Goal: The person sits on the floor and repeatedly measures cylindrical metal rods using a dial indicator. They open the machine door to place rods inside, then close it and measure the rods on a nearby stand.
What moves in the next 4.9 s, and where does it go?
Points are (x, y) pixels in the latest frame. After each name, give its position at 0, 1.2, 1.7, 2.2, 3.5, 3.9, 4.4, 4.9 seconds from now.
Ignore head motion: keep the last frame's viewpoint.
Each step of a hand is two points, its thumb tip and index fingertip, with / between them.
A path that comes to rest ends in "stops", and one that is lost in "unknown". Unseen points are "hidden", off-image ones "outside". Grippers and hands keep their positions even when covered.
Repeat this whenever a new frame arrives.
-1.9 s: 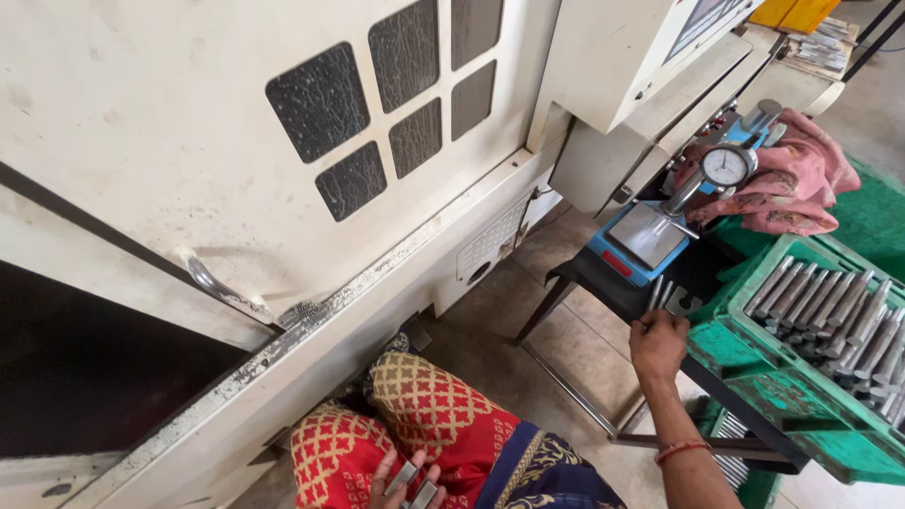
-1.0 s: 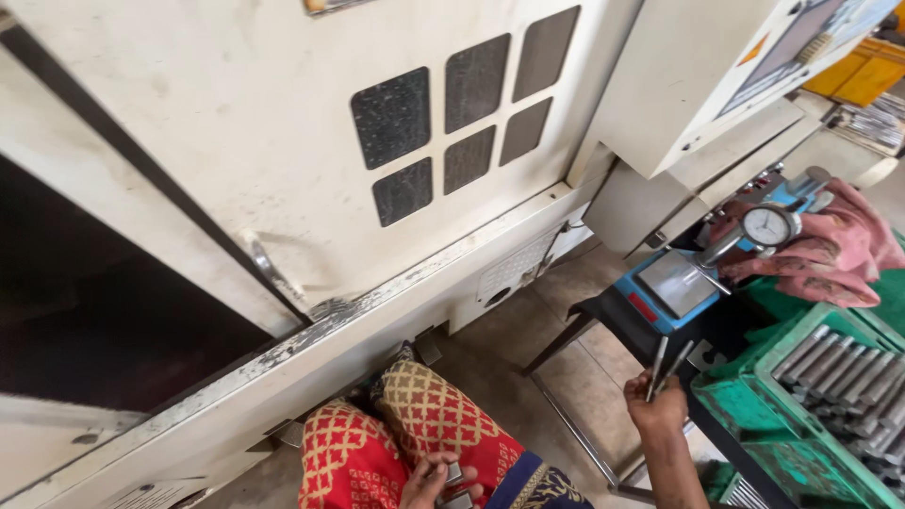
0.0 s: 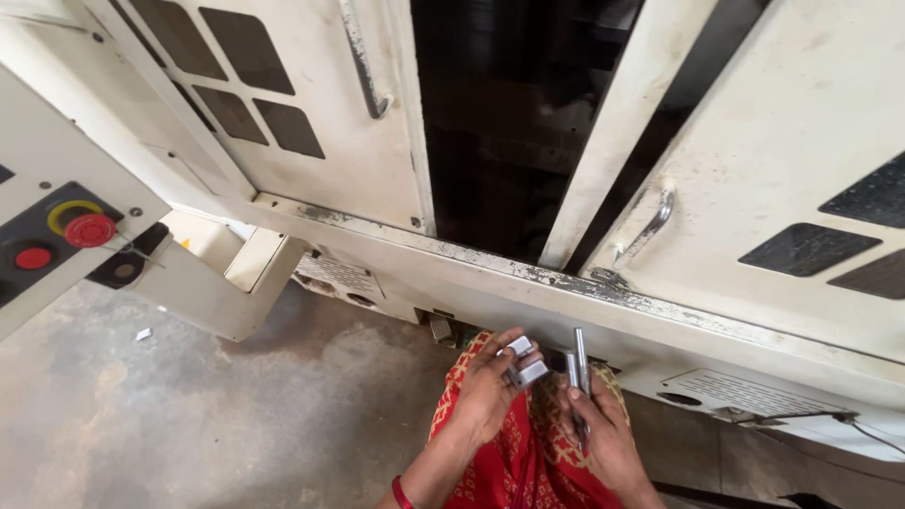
pair of machined steel rods: (578, 375) (586, 399) (586, 412) (607, 415) (596, 456) outside outside outside
thick metal snap gauge: (525, 361) (571, 411) (569, 426) (567, 433) (558, 427) (540, 420) (621, 468) outside
left hand: (507, 349)/(522, 333) (561, 395)/(577, 393) (567, 395)/(582, 402) (563, 410)/(577, 418) (558, 409)/(575, 412) (543, 400)/(552, 405) (631, 449)/(638, 453) outside
right hand: (571, 389)/(561, 385) (593, 426)/(589, 411) (587, 434)/(588, 425) (622, 434)/(606, 406) (578, 450)/(593, 475) outside outside outside

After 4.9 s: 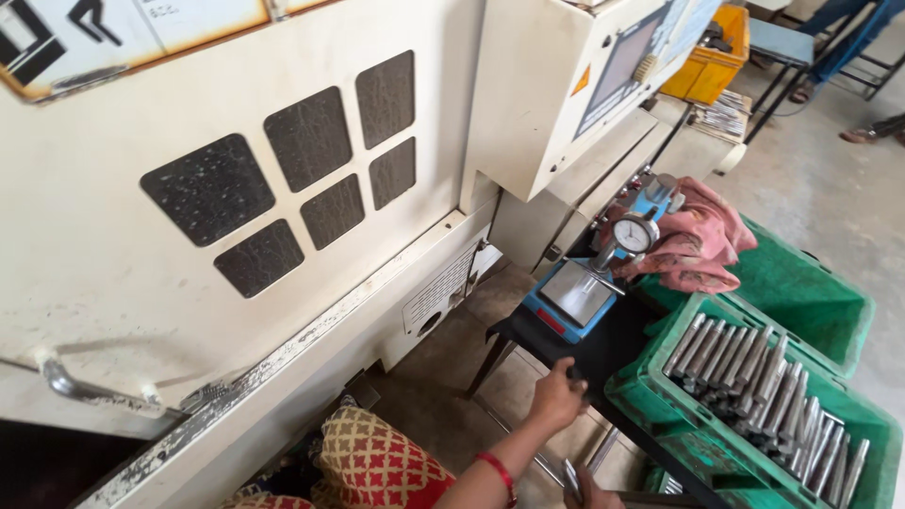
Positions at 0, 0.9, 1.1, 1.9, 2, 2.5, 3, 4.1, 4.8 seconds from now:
pair of machined steel rods: (571, 481) (337, 482) outside outside outside outside outside (586, 401) (490, 395)
flat C-shaped snap gauge: hidden (290, 492) outside outside outside outside outside (590, 370) (585, 356)
left hand: (579, 385)/(571, 365) (294, 478)/(304, 465) outside outside outside outside outside (406, 487)/(414, 473) (410, 478)/(423, 466)
right hand: (562, 483)/(570, 446) (329, 486)/(320, 481) outside outside outside outside outside (589, 376)/(583, 376) (496, 400)/(485, 400)

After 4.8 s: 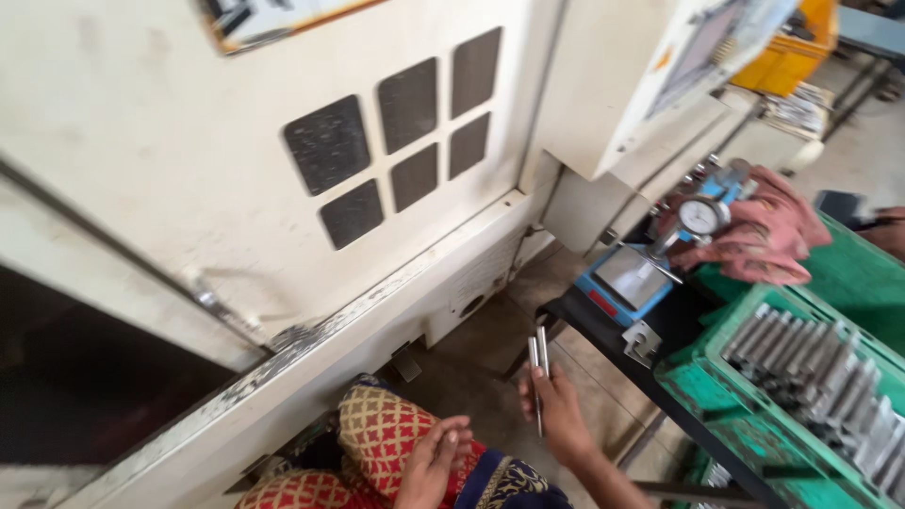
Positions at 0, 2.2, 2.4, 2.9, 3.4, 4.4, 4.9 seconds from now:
sliding machine door with short chrome handle: (332, 184) (332, 184) (332, 184) (332, 184) (308, 165) hidden hidden
unmachined steel rod: hidden (867, 323) (854, 299) (329, 373) (216, 302) hidden hidden
unmachined steel rod: hidden (874, 329) (863, 306) (326, 365) outside outside outside
left hand: (451, 432)/(464, 424) (435, 448)/(445, 454) (441, 442)/(459, 447) (332, 356)/(347, 331) outside outside outside
right hand: (545, 373)/(533, 372) (847, 316)/(884, 323) (843, 306)/(856, 295) (377, 390)/(364, 358) (257, 294)/(263, 292) unknown

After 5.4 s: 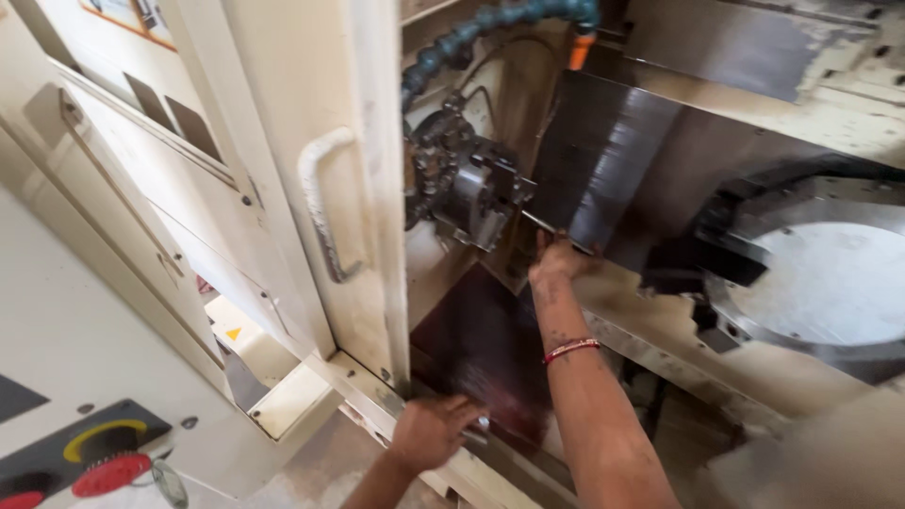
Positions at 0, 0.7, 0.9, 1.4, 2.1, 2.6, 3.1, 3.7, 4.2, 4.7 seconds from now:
unmachined steel rod: (549, 229) (537, 213) (532, 205) (530, 203) (534, 206) (530, 207) hidden hidden hidden hidden
unmachined steel rod: (474, 424) (480, 423) (485, 420) (486, 417) (487, 416) (512, 412) outside outside outside hidden
machined steel rod: (467, 437) (473, 444) (475, 444) (477, 444) (477, 444) (501, 426) outside outside outside outside
left hand: (468, 437)/(486, 410) (467, 442)/(486, 411) (469, 444)/(488, 412) (470, 440)/(489, 408) (471, 433)/(487, 407) (523, 422)/(527, 411) outside outside outside outside
right hand: (568, 236)/(586, 237) (539, 212)/(577, 212) (534, 204)/(570, 203) (509, 205)/(561, 198) (505, 206)/(558, 206) (560, 486)/(565, 442) outside outside outside outside

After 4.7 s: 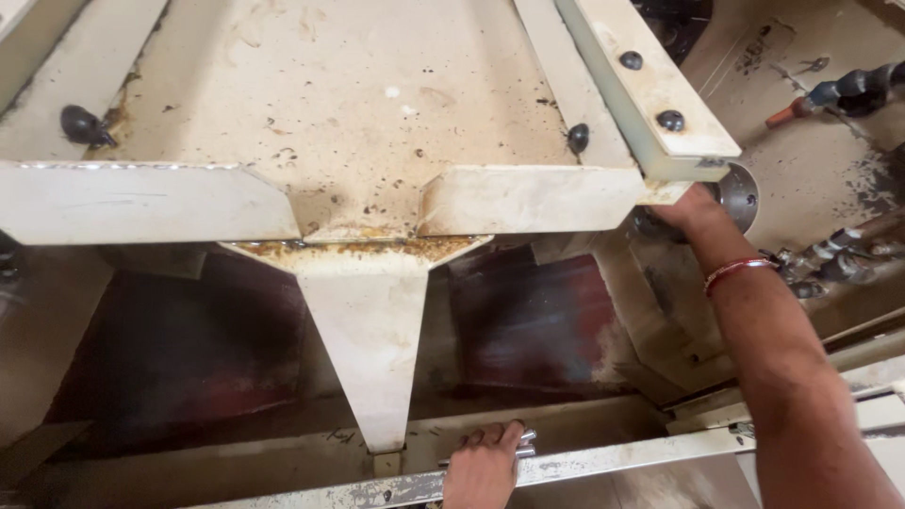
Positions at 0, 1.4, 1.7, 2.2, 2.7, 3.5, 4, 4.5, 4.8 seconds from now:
sliding machine door with short chrome handle: (855, 389) hidden hidden hidden hidden (725, 362) hidden hidden hidden
machined steel rod: (509, 454) (501, 462) (511, 456) (511, 450) (511, 445) (500, 440) outside outside outside
machined steel rod: (520, 438) (515, 443) (526, 436) (525, 442) (519, 426) (503, 425) outside outside outside
left hand: (511, 453)/(510, 432) (510, 449)/(505, 438) (521, 445)/(513, 436) (515, 441)/(506, 432) (508, 437)/(508, 422) (495, 447)/(502, 419) outside outside outside
right hand: (630, 191)/(636, 170) (651, 214)/(656, 194) (600, 206)/(608, 184) (530, 182)/(540, 166) (611, 263)/(635, 237) (711, 377)/(698, 386) unknown

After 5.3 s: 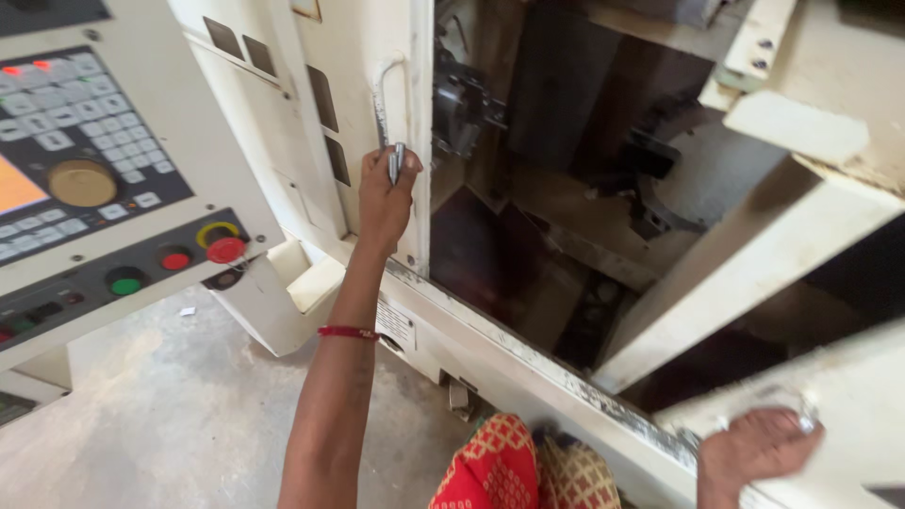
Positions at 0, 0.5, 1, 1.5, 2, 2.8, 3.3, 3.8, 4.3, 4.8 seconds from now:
sliding machine door with long white handle: (371, 127) (492, 206) (554, 257) (542, 252) stops
sliding machine door with short chrome handle: (820, 417) outside outside outside outside stops
machined steel rod: (393, 167) (558, 290) (673, 376) (629, 396) (628, 496) outside outside outside outside outside
machined steel rod: (400, 161) (560, 281) (659, 371) (637, 388) (642, 499) outside outside outside outside outside
left hand: (410, 159)/(414, 170) (581, 298)/(586, 298) (686, 393)/(696, 386) (658, 405)/(670, 408) (553, 454)/(571, 460) outside (604, 495)/(611, 489) outside outside outside
right hand: (786, 414)/(775, 415) (739, 421)/(721, 415) (688, 402)/(678, 376) (676, 417)/(676, 399) outside outside outside outside outside outside

